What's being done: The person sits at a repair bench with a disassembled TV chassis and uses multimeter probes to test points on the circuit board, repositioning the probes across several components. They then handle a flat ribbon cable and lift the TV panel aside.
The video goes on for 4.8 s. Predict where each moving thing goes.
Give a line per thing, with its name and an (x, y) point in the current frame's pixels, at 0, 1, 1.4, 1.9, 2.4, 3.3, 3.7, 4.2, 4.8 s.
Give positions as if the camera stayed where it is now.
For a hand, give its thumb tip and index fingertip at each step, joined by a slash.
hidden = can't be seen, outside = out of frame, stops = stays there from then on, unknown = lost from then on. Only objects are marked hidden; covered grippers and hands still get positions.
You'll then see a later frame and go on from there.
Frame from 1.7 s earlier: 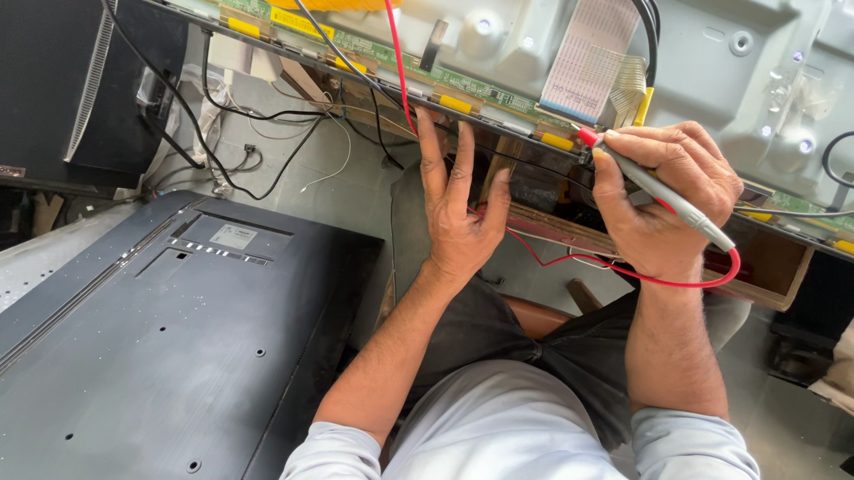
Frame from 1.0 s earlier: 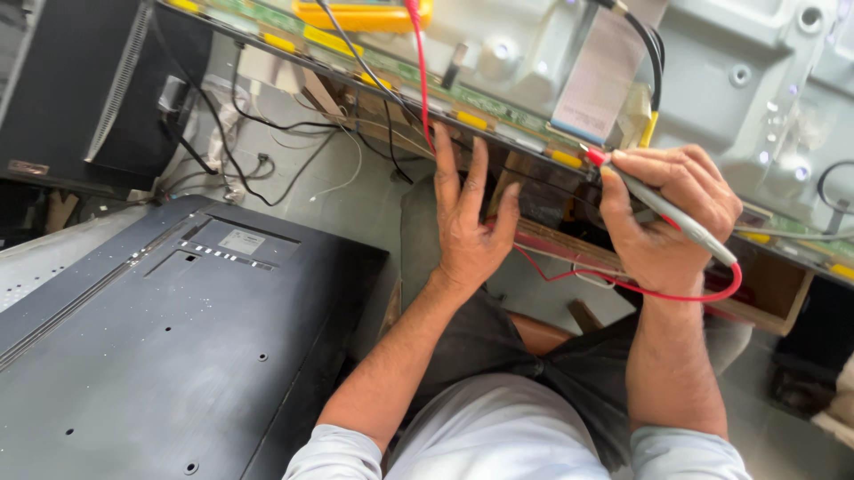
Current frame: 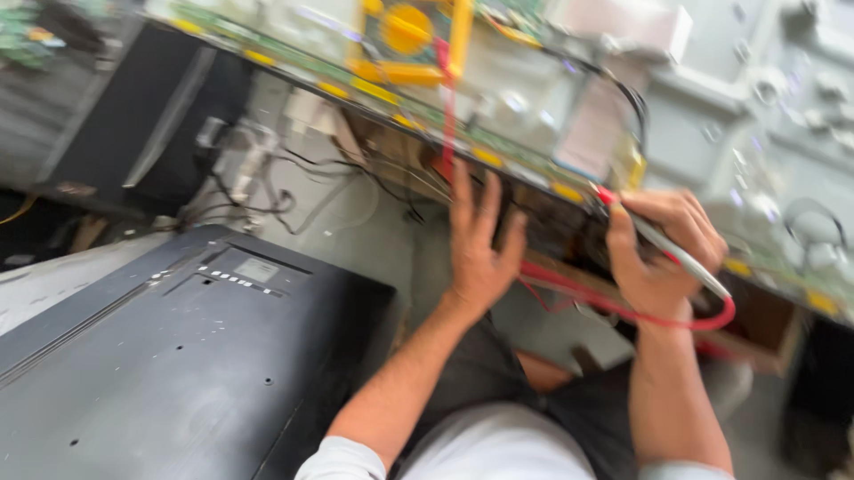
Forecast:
grey multimeter probe with red tip and lead: (663, 245) (642, 280) (675, 282) (601, 312) (619, 313) (853, 362) outside (853, 333) outside
left hand: (521, 217)/(493, 172) (530, 209)/(509, 165) (527, 207)/(503, 162) (528, 207)/(507, 163) (529, 207)/(509, 163) (550, 214)/(536, 178) unknown
right hand: (621, 205)/(630, 206) (609, 244)/(625, 238) (642, 232)/(657, 232) (570, 274)/(581, 270) (587, 277)/(601, 273) (828, 307)/(851, 308) (827, 297)/(851, 298) (820, 280)/(845, 282) (820, 269)/(844, 273)

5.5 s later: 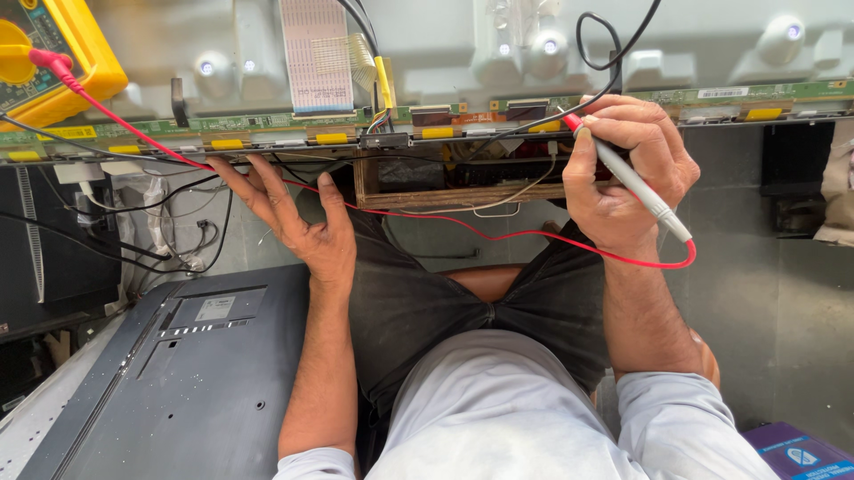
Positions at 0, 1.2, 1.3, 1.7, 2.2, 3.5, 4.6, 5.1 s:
grey multimeter probe with red tip and lead: (627, 177) (623, 176) (625, 178) (633, 183) (637, 184) (642, 188) (637, 164) (639, 168)
right hand: (579, 129)/(595, 127) (574, 127)/(585, 126) (577, 126)/(591, 128) (585, 134)/(601, 142) (588, 134)/(604, 139) (591, 140)/(608, 142) (608, 137)/(603, 139) (605, 139)/(603, 140)

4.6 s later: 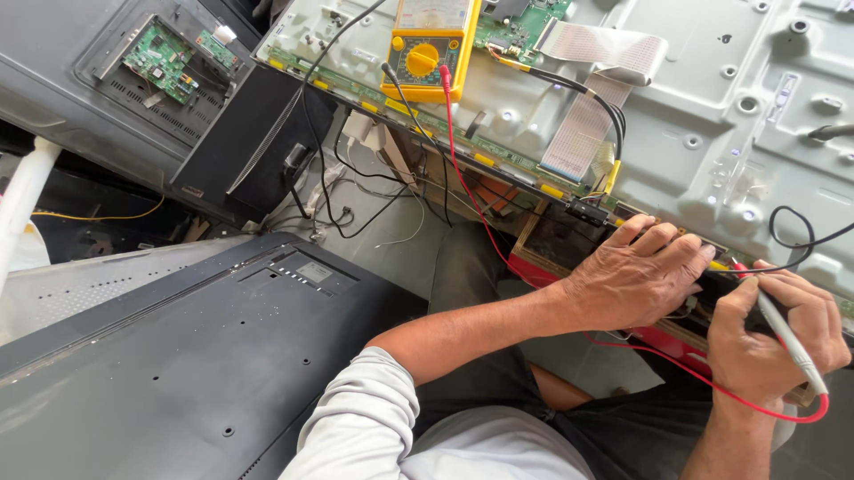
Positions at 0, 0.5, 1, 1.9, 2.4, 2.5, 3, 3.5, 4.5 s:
grey multimeter probe with red tip and lead: (782, 329) (783, 332) (779, 336) (779, 350) (746, 356) (742, 354) outside (845, 398) outside
left hand: (688, 286)/(709, 247) (693, 293)/(708, 248) (683, 290)/(706, 247) (704, 288)/(720, 265) (683, 278)/(712, 255) (681, 277)/(710, 253) (703, 279)/(731, 260) (713, 276)/(742, 261) (708, 280)/(737, 266)
right hand: (764, 297)/(759, 295) (761, 297)/(760, 295) (760, 286)/(764, 289) (756, 295)/(772, 301) (730, 301)/(746, 307) (726, 300)/(742, 306) (839, 333)/(853, 338) (823, 334)/(841, 339) outside

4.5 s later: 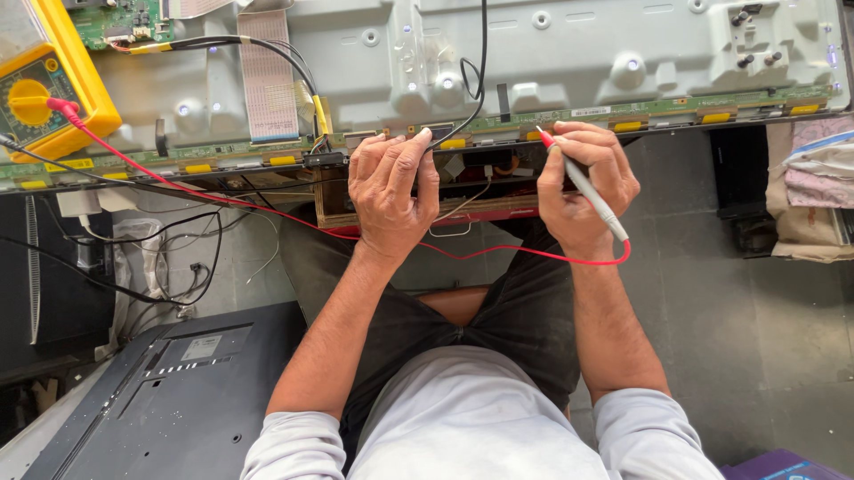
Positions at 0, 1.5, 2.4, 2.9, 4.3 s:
grey multimeter probe with red tip and lead: (584, 187) (564, 180) (561, 172) (562, 172) (559, 185)
right hand: (553, 144)/(561, 146) (536, 134)/(543, 138) (543, 143)/(539, 147) (541, 142)/(539, 147) (531, 142)/(539, 144)

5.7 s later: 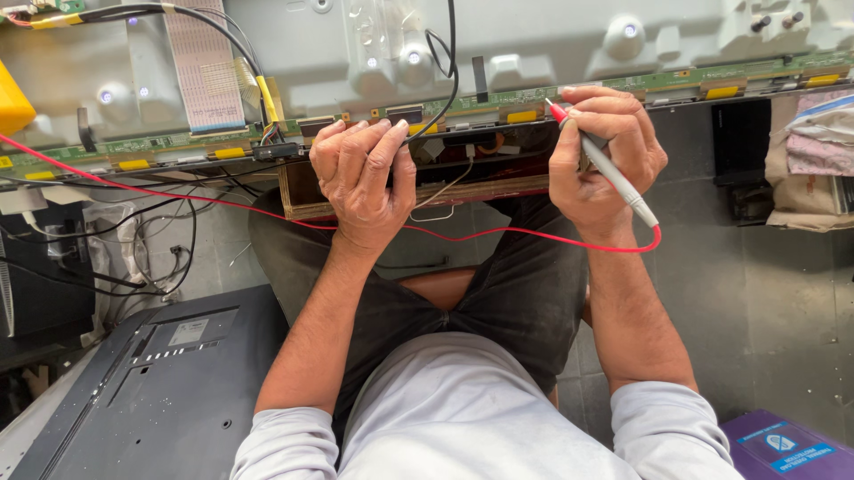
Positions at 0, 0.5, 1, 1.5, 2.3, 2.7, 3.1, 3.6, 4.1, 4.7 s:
grey multimeter probe with red tip and lead: (604, 165) (604, 161) (606, 163) (631, 140) (631, 120) (626, 121) (624, 122) (613, 103) (577, 76) (622, 124)
left hand: (401, 142)/(404, 126) (401, 140)/(404, 124) (402, 141)/(407, 128) (401, 137)/(405, 122) (401, 136)/(404, 120) (399, 137)/(402, 121) (399, 136)/(402, 120) (401, 139)/(392, 111) (395, 137)/(392, 114) (396, 143)/(394, 123)
right hand: (569, 119)/(576, 122) (567, 113)/(576, 118) (569, 115)/(578, 120) (583, 97)/(589, 107) (574, 88)/(580, 103) (572, 90)/(577, 104) (569, 89)/(573, 101) (582, 97)/(579, 97) (590, 83)/(594, 107) (575, 95)/(574, 101)

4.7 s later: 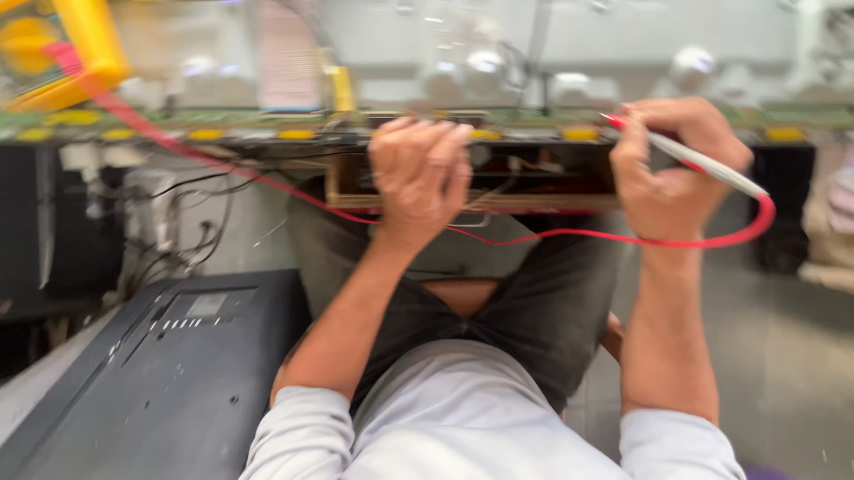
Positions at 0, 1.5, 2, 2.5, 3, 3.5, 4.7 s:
grey multimeter probe with red tip and lead: (686, 156) (693, 153) (665, 131) (644, 114) (627, 101) (688, 152) (827, 201)
left hand: (458, 148)/(463, 129) (461, 143)/(468, 128) (461, 143)/(461, 117) (458, 139)/(460, 118) (458, 141)/(459, 120) (457, 152)/(462, 127) (493, 135)/(506, 119)

